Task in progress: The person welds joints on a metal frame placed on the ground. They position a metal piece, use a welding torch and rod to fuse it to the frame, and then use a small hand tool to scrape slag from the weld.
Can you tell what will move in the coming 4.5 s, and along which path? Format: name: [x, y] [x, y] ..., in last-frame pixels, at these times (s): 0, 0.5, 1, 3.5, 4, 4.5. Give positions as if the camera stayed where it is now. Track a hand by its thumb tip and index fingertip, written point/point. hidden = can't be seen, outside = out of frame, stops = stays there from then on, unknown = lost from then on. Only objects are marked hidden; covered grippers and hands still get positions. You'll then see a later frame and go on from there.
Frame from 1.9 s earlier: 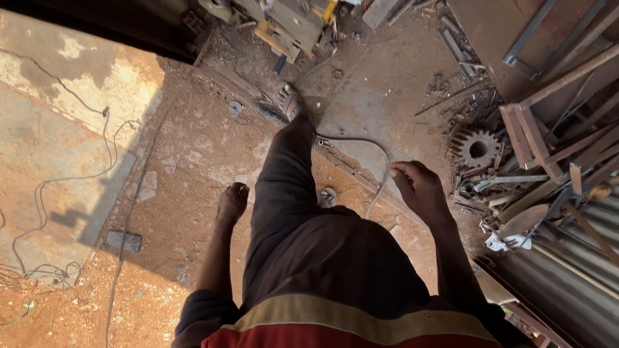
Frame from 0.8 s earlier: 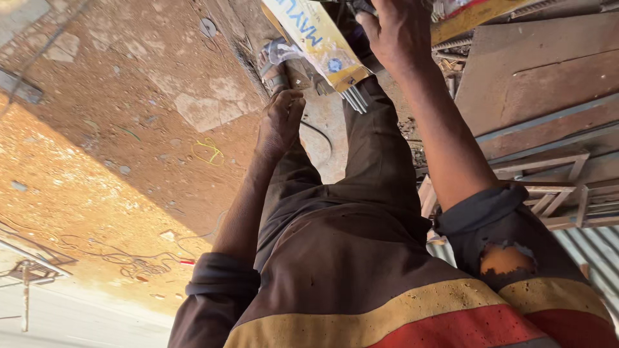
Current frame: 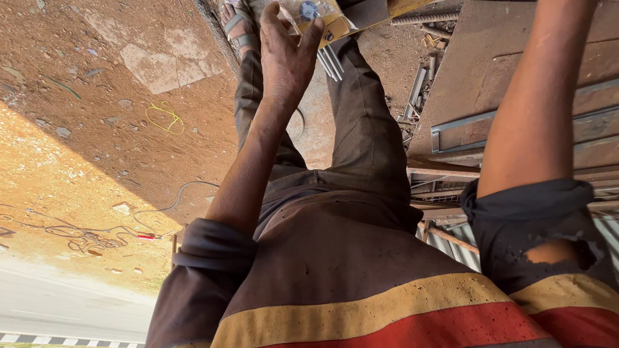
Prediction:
yellow and white welding electrode box: [314, 15] [288, 1] [82, 97] hidden hidden hidden
left hand: [317, 24]/[274, 5] [272, 5]/[283, 21] [152, 105]/[180, 95] [298, 36]/[307, 39] [291, 42]/[277, 51] [268, 12]/[266, 20]

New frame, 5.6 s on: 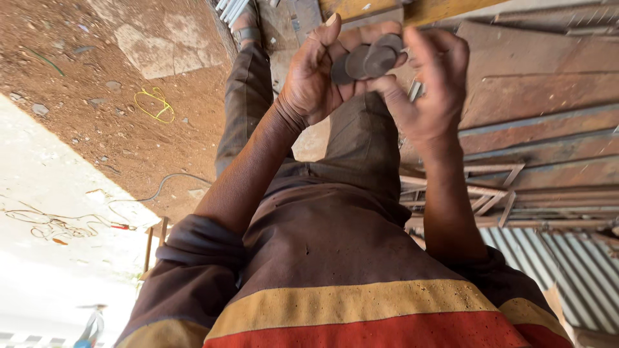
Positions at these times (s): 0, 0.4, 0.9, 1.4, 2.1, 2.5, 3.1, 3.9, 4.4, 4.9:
bunch of small metal discs: [366, 61] [406, 118] [269, 223] [170, 304] [190, 286] [214, 277] [209, 263] hidden hidden hidden
thin welding rod: hidden hidden hidden hidden hidden hidden hidden [156, 89] outside outside
left hand: [324, 22]/[384, 33] [356, 78]/[438, 73] [202, 212]/[283, 187] [134, 307]/[152, 284] [176, 288]/[184, 283] [196, 278]/[207, 274] [191, 257]/[201, 256] [171, 257]/[185, 254] [160, 245]/[167, 242] [114, 246]/[124, 243]
right hand: [377, 78]/[413, 33] [441, 122]/[474, 95] [304, 225]/[309, 222] [190, 305]/[156, 319] [269, 140]/[271, 129] [279, 105]/[278, 98] outside [135, 111]/[137, 117] [10, 228]/[22, 221] outside

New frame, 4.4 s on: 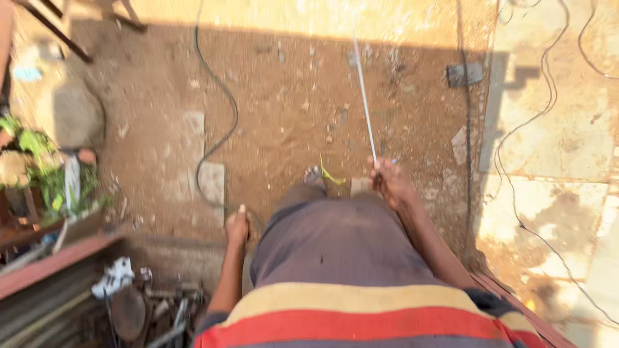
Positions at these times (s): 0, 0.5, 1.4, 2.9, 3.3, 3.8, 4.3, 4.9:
thin welding rod: [365, 102] outside outside outside outside outside hidden hidden
left hand: [241, 206]/[248, 220] [225, 104]/[227, 120] outside outside outside outside outside outside
right hand: [377, 163]/[370, 162] outside outside outside outside outside outside outside

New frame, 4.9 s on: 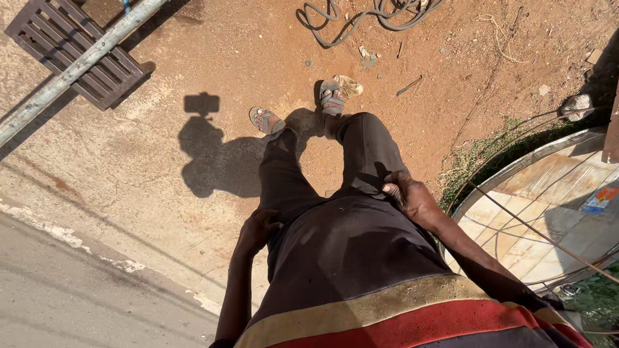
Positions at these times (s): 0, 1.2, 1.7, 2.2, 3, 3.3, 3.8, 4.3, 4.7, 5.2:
left hand: [279, 226]/[274, 214] [432, 65]/[429, 62] [408, 55]/[405, 60] [285, 23]/[284, 24] outside outside outside outside outside [204, 18]/[199, 13]
right hand: [379, 188]/[385, 178] [422, 10]/[414, 12] [411, 60]/[405, 55] [411, 2]/outside outside outside outside outside outside outside

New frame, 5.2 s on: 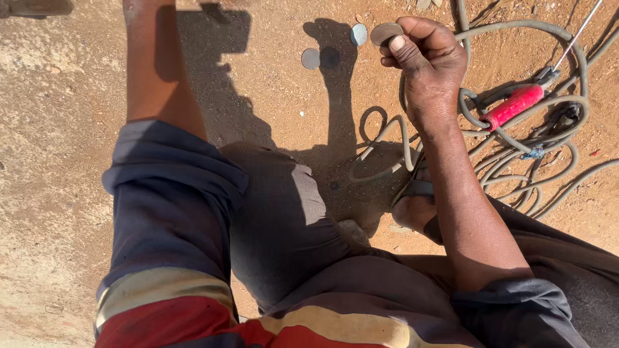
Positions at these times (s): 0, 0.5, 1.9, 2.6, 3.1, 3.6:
single small metal disc: [386, 35] [415, 78] hidden hidden hidden outside
blue steel chisel: hidden hidden [308, 86] [321, 97] [319, 94] [330, 77]
left hand: [246, 30]/[244, 15] [248, 58]/[248, 41] [326, 59]/[319, 54] [344, 70]/[331, 38] [343, 67]/[331, 39] [350, 59]/[349, 60]
right hand: [397, 42]/[401, 28] [423, 82]/[424, 77] unknown

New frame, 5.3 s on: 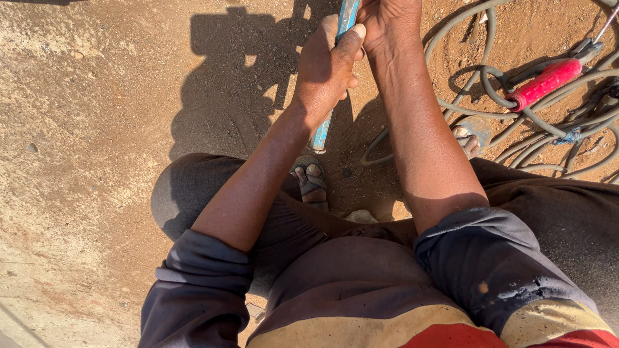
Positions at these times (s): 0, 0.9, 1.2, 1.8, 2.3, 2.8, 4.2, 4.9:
thin welding rod: [607, 23] [607, 23] [607, 23] outside outside outside outside outside
red electrode holder with cable: [548, 83] [548, 83] [567, 70] outside outside outside outside outside
blue steel chisel: [337, 60] [340, 62] [352, 53] [357, 51] [360, 46] [358, 48] [361, 53] [360, 55]
left hand: [358, 32]/[356, 25] [359, 31]/[359, 23] [368, 28]/[370, 27] [373, 27]/[373, 24] [376, 27]/[375, 27] [374, 23]/[371, 27] [378, 21]/[372, 14] [377, 23]/[374, 19]

